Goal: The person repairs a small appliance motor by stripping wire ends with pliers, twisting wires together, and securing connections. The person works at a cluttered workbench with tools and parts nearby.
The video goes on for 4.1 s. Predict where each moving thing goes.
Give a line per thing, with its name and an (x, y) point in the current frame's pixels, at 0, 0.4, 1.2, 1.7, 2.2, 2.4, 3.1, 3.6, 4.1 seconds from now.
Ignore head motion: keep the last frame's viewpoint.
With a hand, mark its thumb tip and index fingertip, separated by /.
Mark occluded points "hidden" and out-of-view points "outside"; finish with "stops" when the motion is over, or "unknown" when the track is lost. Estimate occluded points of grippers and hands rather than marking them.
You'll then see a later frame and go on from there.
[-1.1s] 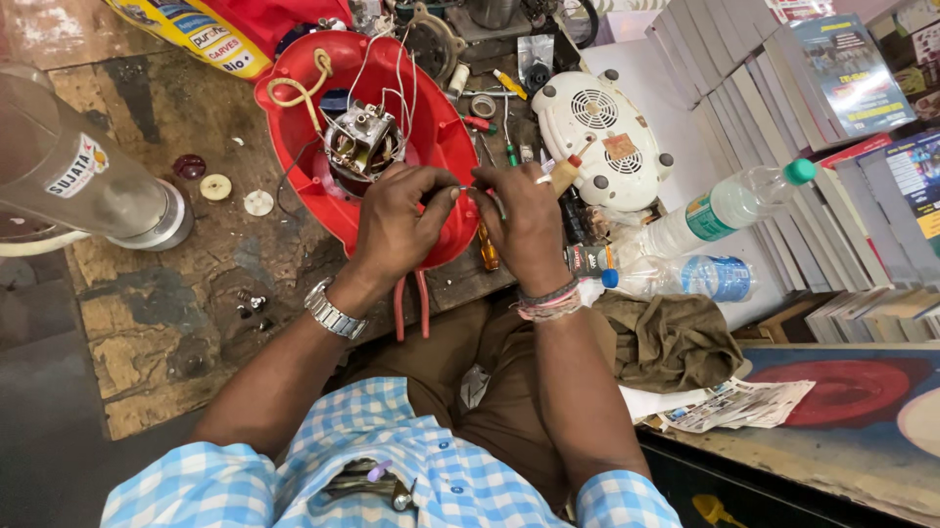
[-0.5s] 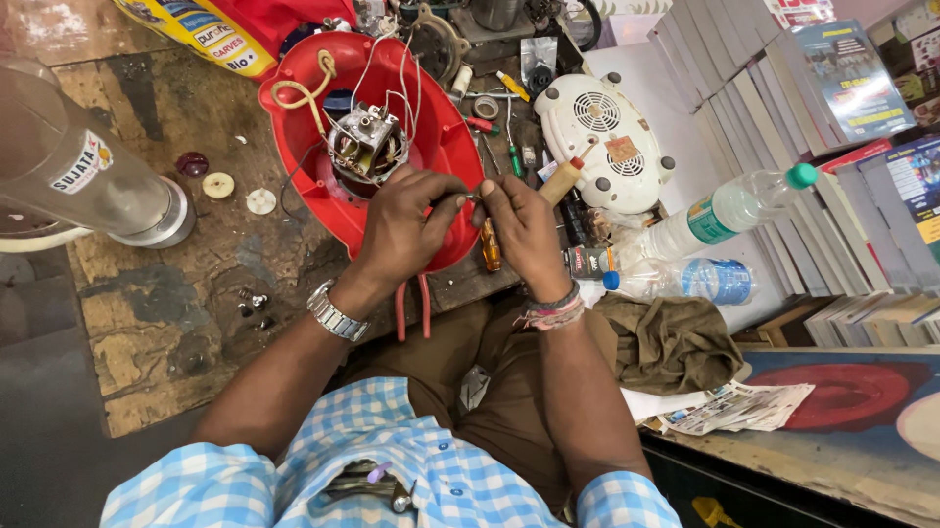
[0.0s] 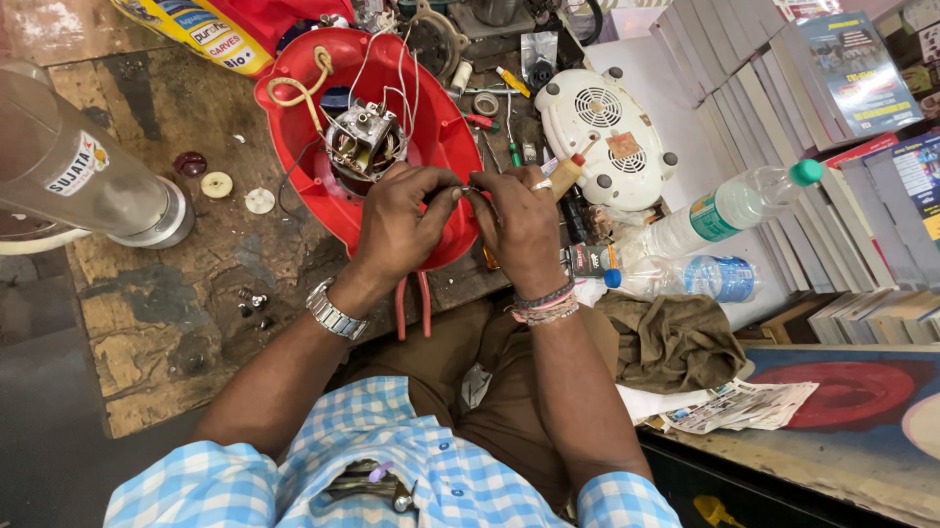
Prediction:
thin motor lead wires with twisted ends: (466, 189) (467, 192) (466, 191) (467, 188) (466, 197) (458, 197) (392, 207) stops
left hand: (456, 192)/(454, 184) (456, 198)/(457, 188) (456, 196)/(457, 187) (456, 193)/(456, 184) (457, 202)/(457, 195) (450, 209)/(449, 197) (376, 202)/(378, 194) (374, 202)/(376, 192) (372, 205)/(370, 198)
right hand: (471, 196)/(476, 176) (476, 190)/(476, 186) (475, 205)/(477, 190) (474, 200)/(478, 173) (471, 195)/(489, 201) (463, 190)/(485, 207) (453, 205)/(448, 193) (418, 221)/(407, 216) (418, 229)/(406, 212)

